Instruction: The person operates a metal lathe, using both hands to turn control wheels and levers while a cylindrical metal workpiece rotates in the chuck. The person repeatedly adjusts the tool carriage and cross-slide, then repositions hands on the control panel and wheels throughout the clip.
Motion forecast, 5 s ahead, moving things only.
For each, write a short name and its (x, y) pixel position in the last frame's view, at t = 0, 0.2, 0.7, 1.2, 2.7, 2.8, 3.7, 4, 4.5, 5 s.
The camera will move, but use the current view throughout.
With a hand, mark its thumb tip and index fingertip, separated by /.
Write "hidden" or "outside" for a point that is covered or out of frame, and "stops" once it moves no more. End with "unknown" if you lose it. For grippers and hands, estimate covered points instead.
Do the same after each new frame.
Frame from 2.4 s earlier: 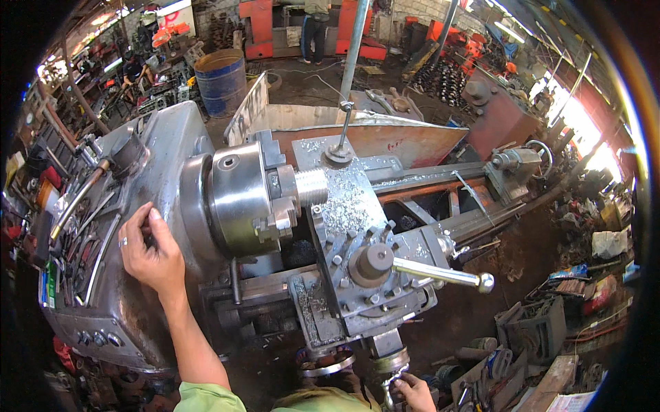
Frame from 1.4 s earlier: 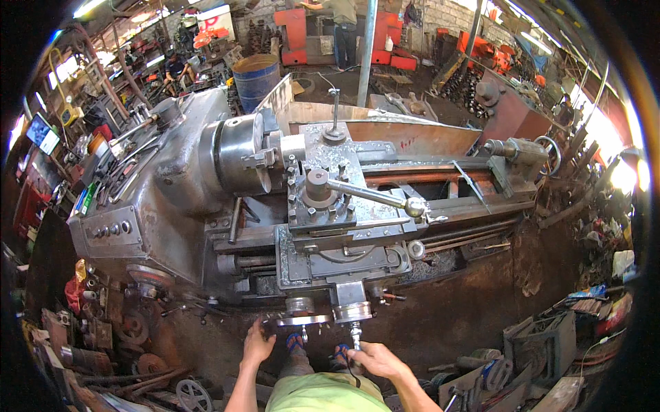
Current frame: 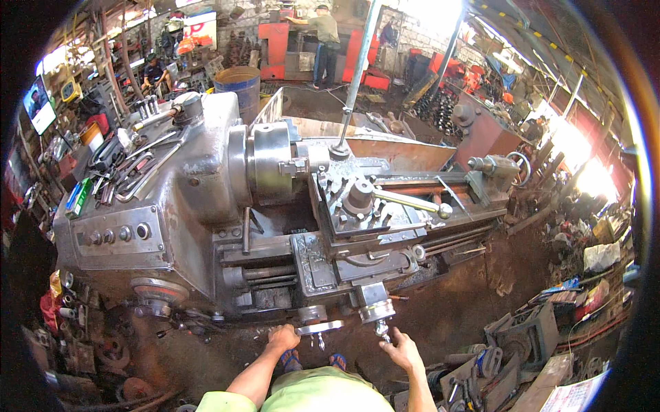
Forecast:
chrome ball-crank cross-slide handle: (383, 331) (381, 328) (380, 330) (379, 331) (368, 339) stops
small chrome compound-slide crank: (431, 226) (431, 226) (431, 226) (431, 226) (431, 226) (431, 226) (418, 222) stops
left hand: (298, 334)/(290, 331) (301, 336)/(294, 332) (299, 336)/(291, 334) (298, 338)/(290, 335) (291, 351)/(275, 334) (293, 352)/(275, 334) (304, 400)/(288, 403) (303, 399)/(286, 401) (297, 411)/outside (297, 399)/(281, 402)
right hand: (381, 344)/(397, 328) (373, 340)/(403, 313) (372, 335)/(400, 309) (372, 334)/(400, 309) (405, 298)/(405, 293) (403, 299)/(406, 294) (419, 233)/(416, 209) (421, 230)/(420, 227) (423, 234)/(421, 214) (421, 231)/(416, 216)

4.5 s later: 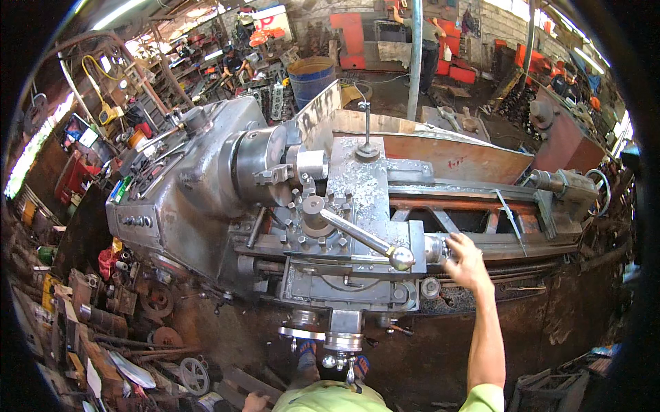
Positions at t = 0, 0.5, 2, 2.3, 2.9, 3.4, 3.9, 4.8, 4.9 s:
chrome ball-crank cross-slide handle: (340, 362) (340, 362) (352, 361) (357, 358) (343, 360) (351, 361) (345, 359) (340, 362) (340, 362)
left hand: (269, 397)/(259, 394) (273, 387)/(262, 383) (154, 234)/(149, 222) (166, 221)/(156, 208) (165, 222)/(157, 211) (164, 220)/(155, 211) (163, 219)/(155, 210) (156, 219)/(144, 213) (157, 219)/(143, 213)
right hand: (445, 264)/(449, 238) (447, 258)/(444, 238) (352, 367)/(372, 362) (357, 365)/(362, 366) (362, 362)/(334, 363) (351, 366)/(359, 369) (336, 369)/(347, 367) (445, 244)/(445, 242) (447, 243)/(445, 243)

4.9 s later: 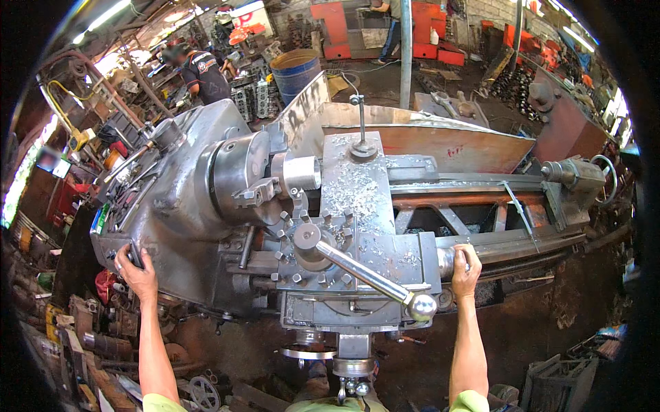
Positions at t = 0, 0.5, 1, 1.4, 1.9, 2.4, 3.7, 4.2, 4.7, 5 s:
chrome ball-crank cross-slide handle: (352, 387) (352, 387) (352, 387) (352, 387) (353, 384) (368, 382) (354, 385) stops
left hand: (140, 250)/(125, 246) (140, 249)/(125, 246) (142, 249)/(127, 244) (145, 249)/(129, 243) (150, 251)/(137, 244) (148, 253)/(137, 246) (146, 254)/(136, 247) (147, 255)/(138, 249) (143, 256)/(134, 249) (141, 255)/(129, 247)
right hand: (459, 252)/(457, 250) (461, 247)/(457, 255) (459, 243)/(457, 246) (411, 360)/(415, 359) (336, 390)/(352, 386) (367, 385)/(373, 389) (383, 374)/(379, 364) (383, 374)/(378, 364) (381, 375)/(378, 365) (376, 381)/(373, 371)

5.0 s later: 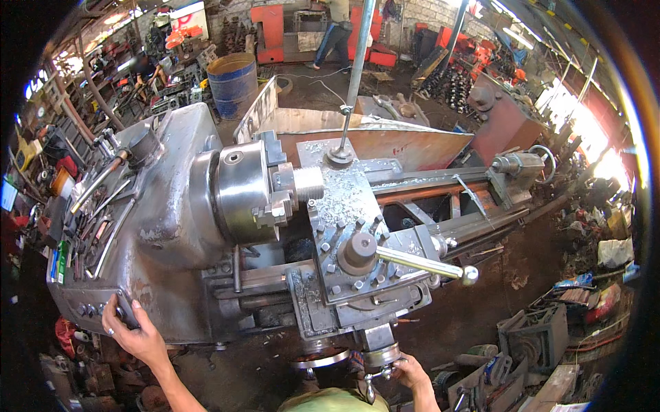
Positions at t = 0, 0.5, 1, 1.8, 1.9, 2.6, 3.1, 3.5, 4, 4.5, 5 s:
chrome ball-crank cross-slide handle: (383, 374) (381, 381) (381, 383) (382, 380) (379, 378) (365, 360) (363, 359) (371, 357) (385, 354) (391, 350) (374, 361)
left hand: (129, 304)/(111, 297) (128, 305)/(108, 302) (127, 307)/(106, 305) (128, 305)/(109, 300) (126, 301)/(109, 296) (118, 274)/(102, 270) (119, 274)/(102, 269) (125, 281)/(105, 277) (135, 293)/(115, 286) (136, 296)/(119, 290) (132, 294)/(111, 289)
right hand: (395, 363)/(385, 356) (391, 371)/(383, 361) (392, 372)/(382, 362) (394, 369)/(383, 359) (396, 369)/(384, 357) (388, 357)/(377, 348) (388, 358)/(376, 348) (380, 368)/(372, 372) (384, 368)/(387, 368) (377, 370)/(382, 368) (429, 292)/(438, 278)

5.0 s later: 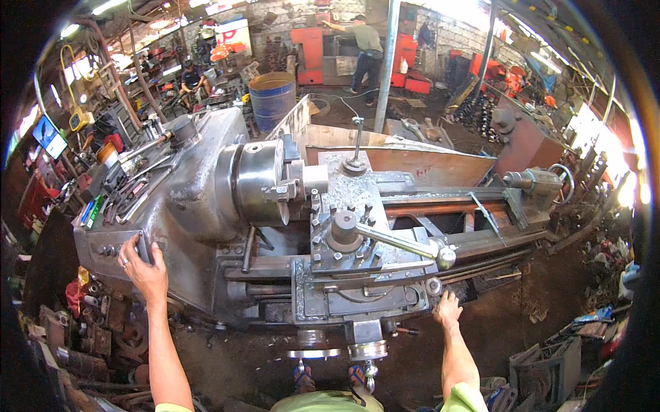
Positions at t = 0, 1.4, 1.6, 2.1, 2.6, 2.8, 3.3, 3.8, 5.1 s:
chrome ball-crank cross-slide handle: (370, 372) (387, 366) (386, 366) (384, 371) (382, 371) (378, 374) (375, 367) (356, 375) (356, 376)
thin lever with orange and black grip: (447, 298) (429, 325) stops
left hand: (150, 245)/(134, 236) (157, 249)/(141, 238) (156, 249)/(142, 239) (155, 251)/(141, 240) (154, 251)/(140, 240) (156, 251)/(141, 239) (153, 247)/(139, 238) (279, 341)/(271, 332) (271, 397)/(266, 395)
right hand: (435, 308)/(446, 294) (370, 367)/(377, 369) (370, 367)/(376, 370) (368, 370)/(375, 372) (374, 369)/(368, 370) (382, 375)/(374, 371) (341, 382)/(348, 381) (358, 393)/(360, 385) (376, 377)/(384, 363)

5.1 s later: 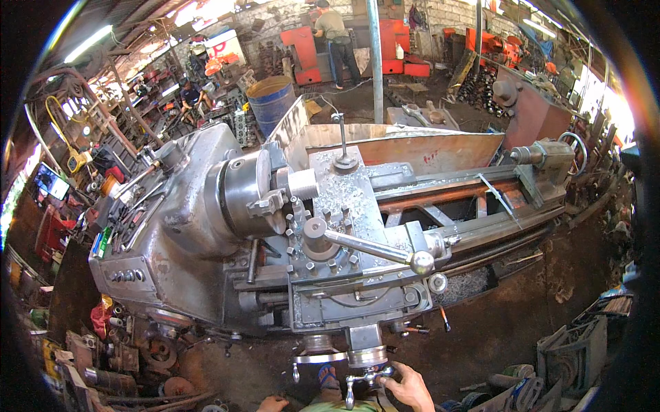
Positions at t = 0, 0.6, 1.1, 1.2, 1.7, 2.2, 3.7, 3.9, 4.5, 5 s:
left hand: (289, 400)/(285, 398) (294, 400)/(290, 399) (294, 395)/(292, 393) (294, 394)/(292, 391) (286, 392)/(287, 391) (285, 388)/(285, 386) (155, 272)/(143, 261) stops
right hand: (382, 379)/(393, 364) (377, 379)/(388, 362) (378, 378)/(391, 360) (379, 379)/(392, 359) (372, 380)/(392, 359) (368, 381)/(389, 360) (352, 386)/(393, 361) (353, 385)/(392, 359) (357, 387)/(389, 361) (351, 384)/(386, 357)

